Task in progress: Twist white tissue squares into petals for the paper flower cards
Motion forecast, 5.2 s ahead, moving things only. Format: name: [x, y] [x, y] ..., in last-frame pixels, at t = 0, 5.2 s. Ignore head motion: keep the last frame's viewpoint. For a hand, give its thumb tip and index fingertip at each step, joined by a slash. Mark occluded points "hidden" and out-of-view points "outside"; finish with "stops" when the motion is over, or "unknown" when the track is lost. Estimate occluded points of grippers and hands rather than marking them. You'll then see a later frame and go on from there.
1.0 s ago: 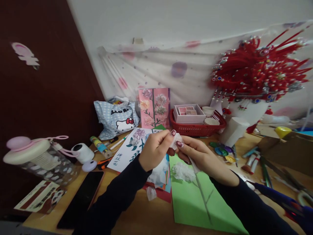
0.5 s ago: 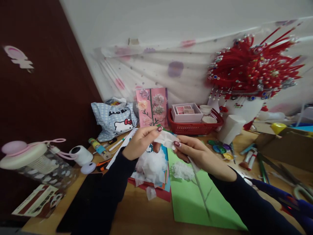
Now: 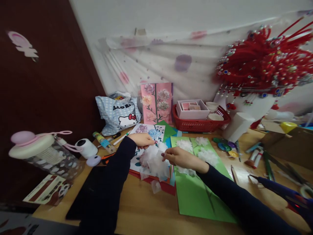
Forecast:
left hand: [157, 145]/[147, 146] [142, 141]/[139, 138]
right hand: [161, 155]/[166, 161] [252, 112]/[261, 109]

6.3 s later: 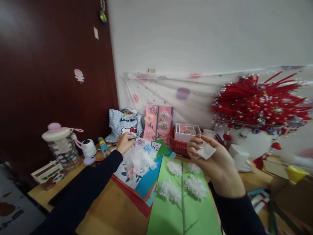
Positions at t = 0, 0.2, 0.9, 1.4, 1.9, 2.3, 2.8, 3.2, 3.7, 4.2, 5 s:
small stack of white tissue squares: [206, 151] [194, 147] [171, 130] [173, 134] [173, 129] [174, 129] [174, 130] hidden hidden hidden hidden
white tissue square: hidden hidden hidden [168, 123] [171, 125] [169, 123] [162, 121] [163, 123] [166, 127] [166, 129] [168, 127]
right hand: [198, 139]/[204, 138] [192, 134]/[195, 135] [167, 121]/[171, 123] [170, 123]/[174, 123] unknown

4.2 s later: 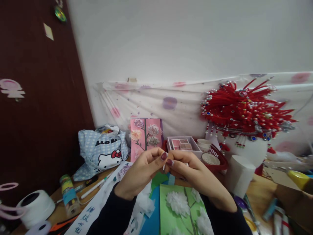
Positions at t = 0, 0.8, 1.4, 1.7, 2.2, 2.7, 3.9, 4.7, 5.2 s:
white tissue square: [165, 164] [166, 158] [167, 160] [167, 159] [169, 152] [167, 154] [167, 154] [165, 153] [162, 152]
left hand: [169, 152]/[165, 163] [167, 151]/[166, 159] [168, 152]/[166, 160] [167, 151]/[167, 159] [163, 155]/[172, 154] [161, 157]/[169, 156] [161, 158]/[170, 156] [156, 156]/[161, 156] [151, 152]/[154, 153]
right hand: [166, 161]/[167, 173] [167, 158]/[168, 171] [167, 158]/[170, 173] [168, 161]/[170, 172] [171, 157]/[173, 168] [170, 158]/[172, 169] [170, 158]/[171, 168] [172, 156]/[173, 167] [172, 155]/[174, 167]

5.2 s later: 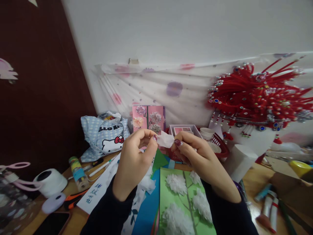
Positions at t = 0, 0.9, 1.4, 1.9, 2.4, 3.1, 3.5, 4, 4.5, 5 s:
white tissue square: [165, 140] [169, 139] [168, 138] [169, 139] [165, 136] [169, 136] [169, 141] [168, 140] [164, 139] [173, 141]
left hand: [154, 139]/[157, 140] [157, 140]/[160, 140] [166, 139]/[165, 132] [162, 137]/[162, 132] [153, 131]/[154, 132] [141, 132]/[144, 124] [157, 141]/[171, 139] [166, 137]/[168, 139] [154, 129]/[155, 133] [133, 163]/[130, 166]
right hand: [176, 142]/[177, 154] [174, 143]/[176, 154] [173, 140]/[178, 155] [172, 141]/[178, 157] [171, 143]/[171, 154] [174, 140]/[174, 154] [171, 141]/[172, 157] [170, 145]/[176, 159] [172, 145]/[168, 159] [181, 147]/[190, 159]

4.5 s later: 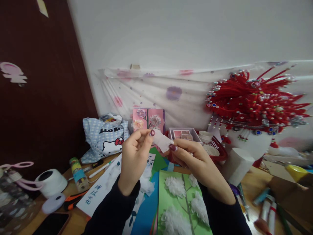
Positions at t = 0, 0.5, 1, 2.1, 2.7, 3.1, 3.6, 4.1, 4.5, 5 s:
white tissue square: [163, 141] [172, 143] [177, 143] [173, 145] [175, 145] [174, 145] [175, 144] [174, 144] [175, 143] [172, 147]
left hand: [154, 132]/[154, 135] [133, 164]/[130, 167] [173, 150]/[184, 148] [164, 149]/[174, 149] [165, 149]/[174, 150] [163, 148]/[171, 152] [163, 150]/[172, 151] [162, 148]/[170, 150] [163, 148]/[174, 149] [162, 150]/[169, 153]
right hand: [171, 147]/[167, 160] [179, 149]/[188, 160] [177, 148]/[185, 162] [172, 149]/[183, 171] [173, 150]/[181, 171] [174, 150]/[179, 169] [176, 149]/[180, 168] [176, 150]/[180, 167] [177, 148]/[186, 168] [175, 156]/[181, 172]

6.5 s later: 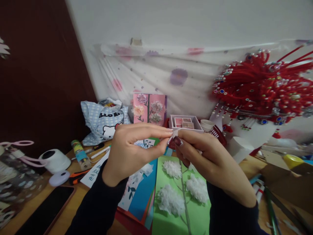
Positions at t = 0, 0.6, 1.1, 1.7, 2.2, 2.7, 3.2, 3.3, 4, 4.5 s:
white tissue square: [175, 134] [174, 128] [169, 127] [162, 128] [132, 149] hidden hidden hidden hidden hidden
left hand: [166, 137]/[177, 139] [164, 130]/[170, 132] [153, 127]/[159, 126] [157, 128]/[157, 130] [136, 143]/[133, 144] [169, 133]/[175, 126] [169, 135]/[170, 139] [169, 135]/[170, 140] [160, 130]/[161, 133] [167, 132]/[161, 136]
right hand: [175, 140]/[181, 159] [175, 133]/[181, 150] [179, 131]/[174, 143] [175, 131]/[177, 142] [165, 125]/[162, 137] [180, 108]/[166, 126] [167, 121]/[164, 126] [167, 122]/[165, 127] [166, 122]/[171, 138] [179, 114]/[179, 135]

